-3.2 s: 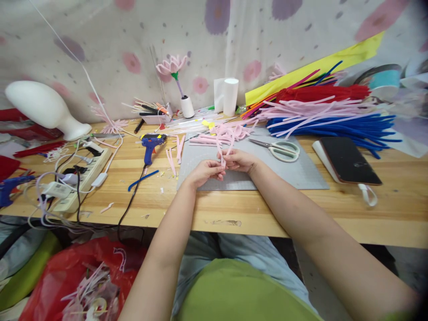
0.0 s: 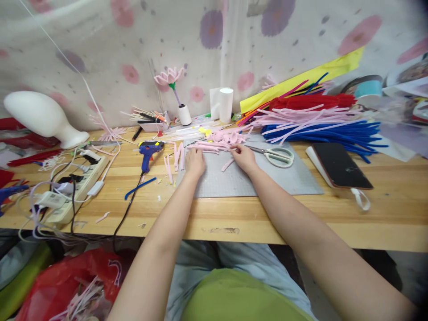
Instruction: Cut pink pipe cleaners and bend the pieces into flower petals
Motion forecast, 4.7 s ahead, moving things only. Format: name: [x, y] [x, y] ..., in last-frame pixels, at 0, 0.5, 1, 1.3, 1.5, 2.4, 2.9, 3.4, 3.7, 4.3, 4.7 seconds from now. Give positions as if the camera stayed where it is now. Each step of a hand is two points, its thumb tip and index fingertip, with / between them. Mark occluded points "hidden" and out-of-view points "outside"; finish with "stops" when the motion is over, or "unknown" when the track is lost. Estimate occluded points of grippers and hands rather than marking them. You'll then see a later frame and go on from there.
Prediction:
short pink pipe cleaner piece: hidden [218, 149] [216, 148] [216, 151] [216, 155] [226, 157] [225, 154] [227, 158] [226, 158] [220, 156] [224, 157]
left hand: [201, 156]/[201, 151] [206, 150]/[207, 150] [207, 155]/[209, 154] [218, 160]/[218, 162] [221, 163]/[222, 165] [229, 165]/[227, 169] [230, 162]/[228, 168] [233, 164]/[230, 170] [233, 164]/[230, 169] [226, 163]/[223, 168] [226, 167]/[225, 171]
right hand: [231, 151]/[229, 149] [229, 147]/[226, 144] [224, 146]/[225, 149] [218, 147]/[223, 152] [217, 149]/[222, 152] [224, 145]/[228, 149] [226, 143]/[224, 149] [224, 146]/[225, 149] [222, 146]/[223, 148] [223, 146]/[219, 146] [222, 150]/[225, 151]

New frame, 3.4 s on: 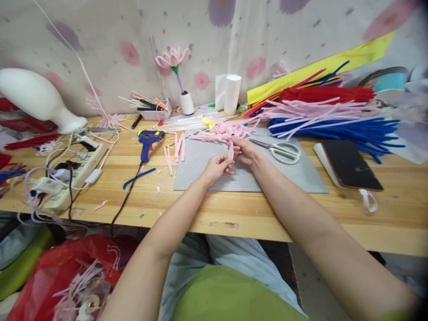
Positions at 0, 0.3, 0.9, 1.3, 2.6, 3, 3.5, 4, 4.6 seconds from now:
left hand: [237, 157]/[233, 163] [236, 157]/[233, 163] [229, 156]/[225, 162] [229, 160]/[227, 164] [199, 140]/[202, 140] [209, 141]/[211, 140] [199, 142]/[198, 135] [206, 144]/[203, 133] [212, 147]/[214, 150]
right hand: [228, 138]/[229, 141] [226, 138]/[227, 140] [227, 138]/[223, 138] [226, 142]/[228, 144] [237, 140]/[236, 138] [225, 145]/[223, 138] [233, 138]/[231, 141] [231, 141]/[228, 142] [227, 136]/[228, 142]

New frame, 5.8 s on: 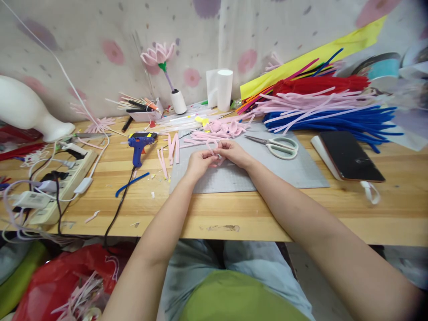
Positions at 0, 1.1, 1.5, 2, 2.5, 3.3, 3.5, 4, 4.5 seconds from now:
short pink pipe cleaner piece: [212, 145] [218, 148] [219, 154] [222, 153] [221, 151] [210, 149] [216, 152] stops
short pink pipe cleaner piece: hidden hidden hidden hidden hidden hidden hidden [204, 145] [212, 139]
left hand: [220, 158]/[220, 156] [226, 160]/[224, 155] [225, 166]/[223, 165] [227, 162]/[224, 159] [227, 159]/[217, 154] [207, 157]/[205, 153] [209, 157]/[207, 148] [192, 148]/[192, 148] [202, 145]/[202, 145]
right hand: [212, 152]/[220, 153] [220, 135]/[222, 139] [217, 144]/[213, 149] [218, 140]/[219, 145] [218, 137]/[220, 142] [231, 125]/[228, 133] [232, 128]/[229, 134] [234, 128]/[228, 134] [224, 141]/[221, 126]

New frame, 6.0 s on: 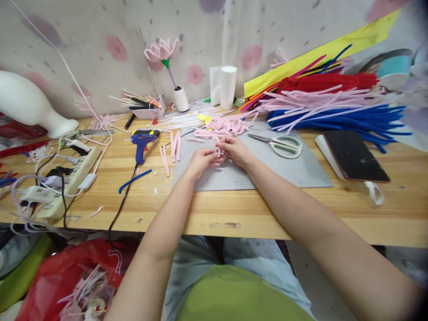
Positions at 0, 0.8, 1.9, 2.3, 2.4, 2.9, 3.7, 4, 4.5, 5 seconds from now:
left hand: [222, 152]/[222, 153] [226, 160]/[224, 159] [226, 158]/[220, 151] [227, 159]/[220, 152] [227, 159]/[220, 152] [229, 155]/[218, 148] [195, 144]/[198, 137] [195, 140]/[198, 139] [192, 141]/[195, 138] [219, 152]/[221, 152]
right hand: [215, 144]/[221, 147] [220, 142]/[221, 145] [219, 140]/[217, 142] [219, 141]/[219, 141] [219, 140]/[220, 141] [223, 136]/[226, 137] [230, 136]/[231, 135] [230, 136]/[231, 135] [230, 137]/[230, 136] [225, 136]/[224, 136]

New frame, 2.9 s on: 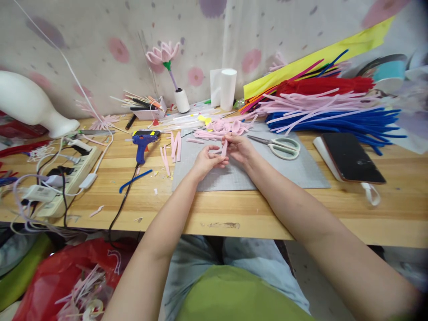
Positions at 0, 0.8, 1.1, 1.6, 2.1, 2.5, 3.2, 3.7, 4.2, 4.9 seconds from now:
short pink pipe cleaner piece: hidden hidden hidden hidden hidden hidden [217, 134] [216, 138] [217, 143] [219, 150]
left hand: [229, 156]/[218, 149] [195, 145]/[198, 138] [195, 141]/[198, 140] [192, 142]/[196, 139] [219, 153]/[221, 153] [207, 139]/[207, 136] [202, 133]/[203, 133] [204, 145]/[206, 146] [215, 152]/[217, 155] [223, 158]/[220, 162]
right hand: [223, 137]/[226, 138] [229, 137]/[230, 136] [230, 138]/[230, 137] [230, 138]/[229, 137] [224, 137]/[224, 137] [234, 136]/[233, 134] [229, 137]/[229, 128] [227, 135]/[229, 138] [216, 150]/[221, 151] [218, 147]/[220, 150]

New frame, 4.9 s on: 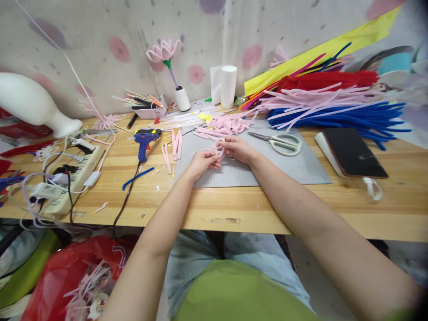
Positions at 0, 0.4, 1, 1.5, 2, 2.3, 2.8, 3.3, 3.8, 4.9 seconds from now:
short pink pipe cleaner piece: [220, 147] [220, 145] [218, 143] [221, 145] [221, 145] [222, 145] [223, 147] [231, 143] [231, 151] [231, 151]
left hand: [223, 155]/[221, 159] [224, 154]/[222, 157] [225, 151]/[221, 158] [226, 152]/[221, 158] [226, 153]/[222, 159] [227, 153]/[223, 159] [228, 155]/[224, 160] [222, 151]/[218, 156] [201, 140]/[203, 137] [205, 138]/[207, 137]
right hand: [218, 144]/[221, 147] [220, 138]/[223, 139] [219, 133]/[221, 136] [219, 133]/[219, 137] [221, 134]/[220, 135] [221, 134]/[223, 136] [220, 134]/[222, 137] [232, 129]/[231, 130] [225, 139]/[224, 139] [226, 138]/[231, 139]

